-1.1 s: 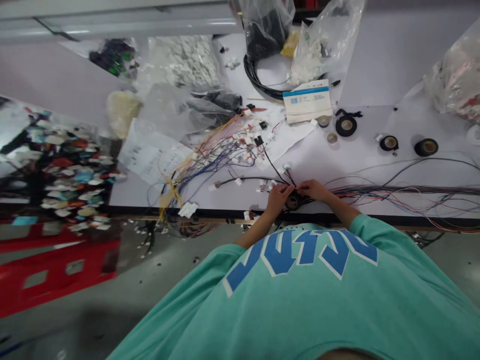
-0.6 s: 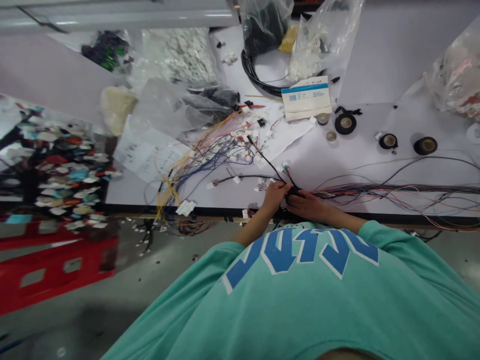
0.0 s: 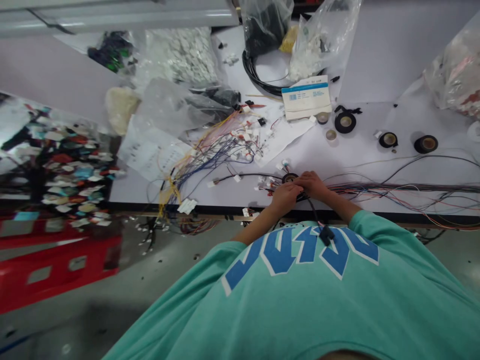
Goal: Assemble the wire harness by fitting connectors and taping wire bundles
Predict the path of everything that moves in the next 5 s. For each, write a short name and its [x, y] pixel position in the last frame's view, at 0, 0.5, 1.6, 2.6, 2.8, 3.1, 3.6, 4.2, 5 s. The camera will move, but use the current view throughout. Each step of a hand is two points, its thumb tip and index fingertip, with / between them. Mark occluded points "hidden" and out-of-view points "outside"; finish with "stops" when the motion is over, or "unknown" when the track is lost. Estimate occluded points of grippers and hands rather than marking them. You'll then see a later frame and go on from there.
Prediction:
black tape roll: [289, 181] hidden [295, 182] [310, 197] [310, 185] [304, 182] [305, 181] [303, 180] hidden
left hand: [296, 192]/[303, 192] [293, 185]/[297, 185] [301, 196]/[306, 193] [301, 190]/[300, 198] [300, 192]/[301, 200] [301, 193]/[303, 197] [306, 191]/[301, 193] [302, 190]/[302, 189] [298, 187]/[301, 188]
right hand: [296, 187]/[291, 188] [306, 196]/[302, 197] [303, 188]/[295, 188] [307, 207]/[303, 202] [306, 195]/[304, 191] [306, 192]/[299, 190] [311, 191]/[299, 189] [306, 188]/[299, 187] [306, 191]/[307, 193]

